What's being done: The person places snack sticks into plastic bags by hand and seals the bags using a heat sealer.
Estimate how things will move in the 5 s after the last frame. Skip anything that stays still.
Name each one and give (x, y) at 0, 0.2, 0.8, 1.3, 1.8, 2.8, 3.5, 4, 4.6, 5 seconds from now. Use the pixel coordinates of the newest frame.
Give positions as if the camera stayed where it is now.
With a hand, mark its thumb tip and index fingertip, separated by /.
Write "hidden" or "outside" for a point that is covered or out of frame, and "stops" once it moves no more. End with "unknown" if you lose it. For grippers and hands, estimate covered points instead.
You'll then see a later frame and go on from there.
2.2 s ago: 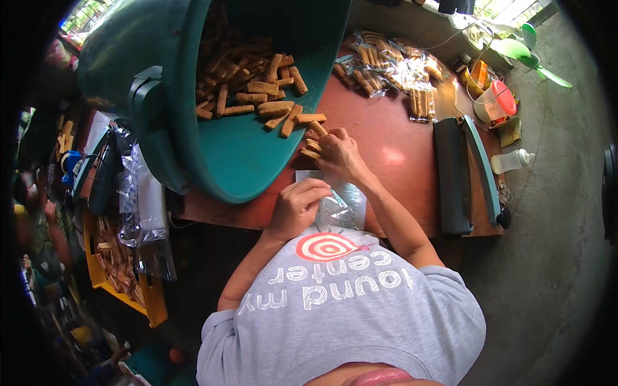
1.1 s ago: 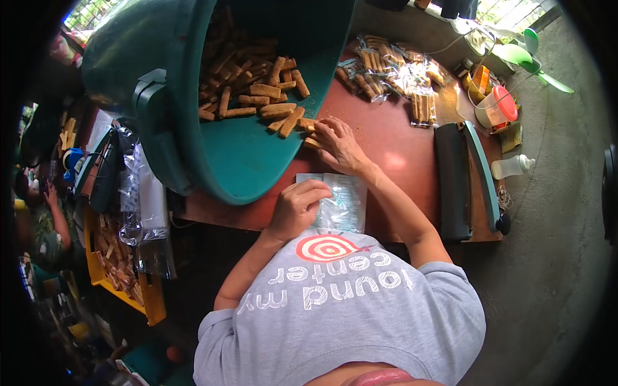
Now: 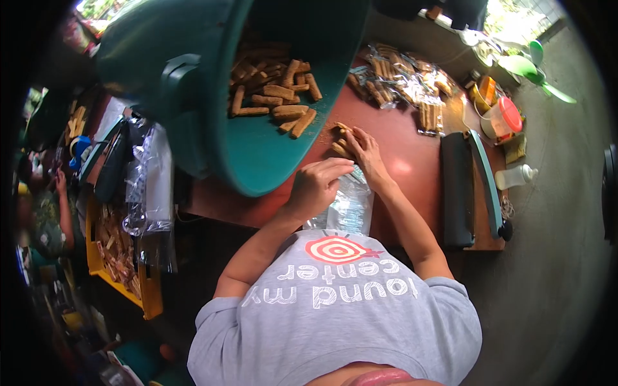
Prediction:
clear printed plastic bag: (351, 188) (350, 176) (377, 158) (385, 162) (384, 151) (365, 162) stops
bunch of brown snack sticks: (343, 141) (348, 137) (388, 171) (391, 168) (393, 166) (371, 182) (367, 185) stops
tangled white cord: (507, 207) (507, 207) (507, 207) (507, 207) (507, 207) (505, 207) (426, 174) (284, 266) (56, 219) (51, 229)
left hand: (334, 177)/(352, 168) (334, 170)/(347, 158) (370, 159)/(379, 142) (370, 168)/(387, 152) (387, 172)/(404, 155) (364, 196)/(379, 181) (411, 210)/(412, 153) (260, 293)/(272, 288) (30, 229)/(32, 231) (34, 230)/(37, 233)
right hand: (347, 160)/(347, 133) (354, 157)/(354, 133) (386, 191)/(401, 153) (387, 187)/(407, 157) (391, 175)/(410, 150) (490, 202)/(490, 199) (454, 191)/(452, 153) (417, 213)/(407, 181) unknown

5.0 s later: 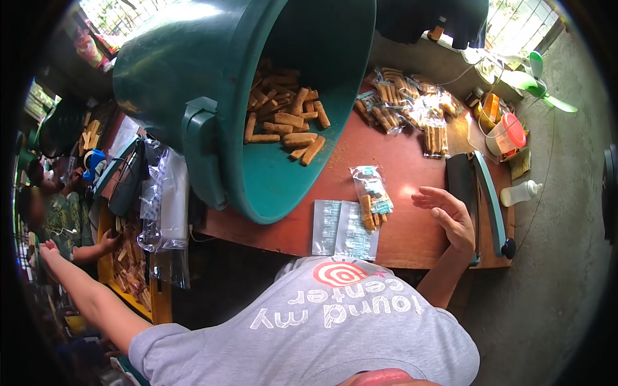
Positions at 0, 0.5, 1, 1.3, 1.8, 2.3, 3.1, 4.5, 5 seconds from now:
tangled white cord: (64, 236) (84, 232) (68, 251) (97, 266) (91, 279) (94, 269) (102, 266) hidden hidden
left hand: (46, 235)/(48, 238) (47, 239)/(49, 241) (47, 243)/(49, 244) (46, 247)/(49, 248) (47, 254)/(50, 255) (47, 253)/(51, 253) (51, 244)/(54, 243) (27, 230)/(27, 223) (334, 290)/(355, 276)

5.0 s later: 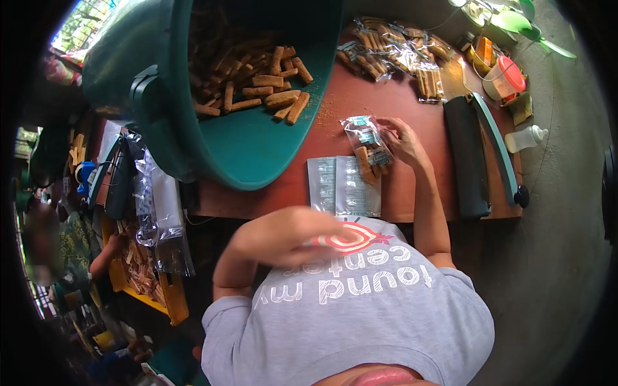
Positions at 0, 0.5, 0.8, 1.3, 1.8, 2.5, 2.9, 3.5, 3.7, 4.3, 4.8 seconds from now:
clear printed plastic bag: (366, 141) (366, 138) (363, 130) (356, 127) (378, 132) (384, 162) (379, 149) (378, 162) (378, 168) (403, 162) (464, 170)
bunch of brown snack sticks: (370, 162) (372, 163) (371, 147) (368, 142) (385, 131) (385, 162) (379, 149) (378, 162) (379, 167) (405, 162) (462, 171)
left hand: (335, 256)/(357, 237) (355, 167)/(374, 150) (354, 156)/(363, 147) (364, 148)/(363, 144) (363, 112)/(367, 112) (380, 147)/(386, 148) (381, 157)/(387, 145) (377, 165)/(379, 163) (376, 163)/(380, 170) (397, 155)/(409, 144) (464, 164)/(467, 163)
right hand: (381, 131)/(382, 121) (378, 177)/(387, 164) (376, 164)/(382, 156) (375, 161)/(379, 145) (378, 143)/(387, 111) (383, 130)/(380, 122) (382, 124)/(382, 122) (375, 141)/(375, 132) (382, 139)/(372, 131) (417, 143)/(412, 127) (542, 165)/(553, 159)

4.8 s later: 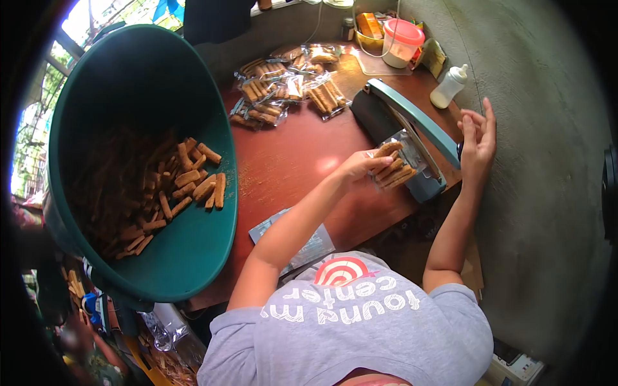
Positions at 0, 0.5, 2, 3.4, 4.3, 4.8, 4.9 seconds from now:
clear printed plastic bag: (395, 162) (401, 156) (331, 182) (287, 144) (302, 151) (291, 84) (291, 84)
bunch of brown snack sticks: (392, 165) (401, 156) (331, 182) (287, 144) (301, 149) (291, 84) (291, 84)
left hand: (388, 160)/(395, 153) (397, 140)/(400, 144) (317, 184)/(319, 171) (267, 216)/(266, 216) (260, 235)/(269, 225) (263, 244)/(272, 232) (266, 248)/(275, 237)
right hand: (467, 113)/(478, 97) (446, 149)/(447, 134) (333, 189)/(333, 171) (279, 204)/(286, 206) (295, 155)/(295, 142) (216, 178)/(209, 171) (207, 195)/(198, 189)

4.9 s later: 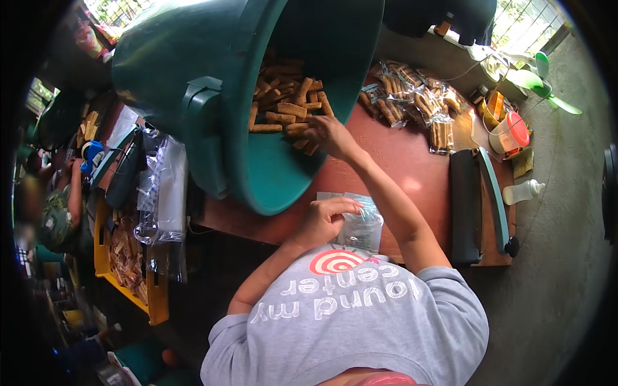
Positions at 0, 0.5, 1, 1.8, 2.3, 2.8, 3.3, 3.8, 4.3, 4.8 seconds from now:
clear printed plastic bag: (361, 220) (363, 220) (360, 219) (362, 218) (367, 226) (365, 218) (360, 178) (368, 162) (377, 164) (378, 161)
bunch of brown snack sticks: (304, 139) (315, 138) (319, 128) (347, 164) (348, 178) (377, 177) (384, 181) (395, 174) (406, 175) (401, 177)
left hand: (338, 216)/(357, 213) (338, 217)/(355, 213) (334, 216)/(351, 212) (332, 219)/(349, 215) (339, 223)/(356, 221) (336, 212)/(354, 210) (340, 182)/(358, 168) (364, 168)/(370, 152) (371, 172)/(377, 155) (391, 184)/(402, 168)
right hand: (308, 136)/(302, 126) (319, 137)/(319, 123) (321, 133)/(320, 131) (357, 173)/(349, 154) (354, 195)/(354, 174) (376, 190)/(382, 178) (383, 193)/(387, 166) (394, 188)/(406, 165) (401, 186)/(409, 167) (396, 187)/(408, 164)

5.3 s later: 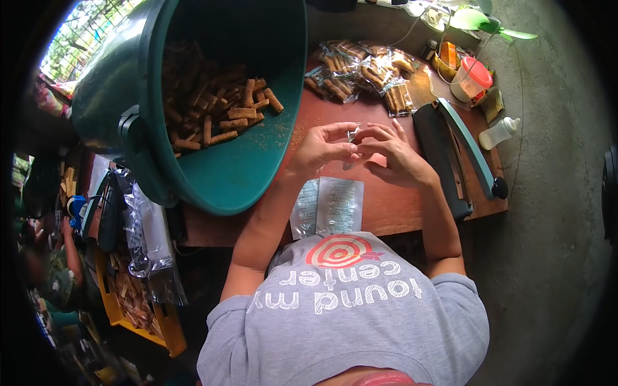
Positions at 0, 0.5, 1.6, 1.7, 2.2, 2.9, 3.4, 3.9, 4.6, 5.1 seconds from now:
clear printed plastic bag: (348, 147) (363, 165) (298, 159) (299, 158) (317, 165) (322, 166) (324, 175) (320, 165) (337, 162) (387, 166)
bunch of brown snack sticks: (348, 150) (363, 165) (299, 163) (300, 163) (316, 168) (318, 169) (320, 176) (318, 168) (334, 163) (385, 167)
single brown snack stick: (273, 100) (273, 100) (272, 99) (283, 96) (334, 140) (336, 154) (340, 159) (335, 164) (352, 170) (401, 184)
left hand: (354, 148)/(357, 127) (360, 174)/(367, 168) (300, 172)/(314, 150) (303, 174)/(313, 151) (321, 181)/(327, 166) (326, 181)/(326, 168) (320, 186)/(335, 174) (310, 164)/(328, 160) (335, 161)/(343, 155) (339, 127)/(381, 147)
right hand: (370, 162)/(359, 153) (376, 125)/(371, 137) (278, 111)/(281, 101) (289, 104)/(292, 93) (338, 126)/(319, 119) (343, 159)/(332, 146) (350, 169)/(334, 155) (337, 147)/(333, 143) (344, 143)/(340, 136) (411, 134)/(393, 125)

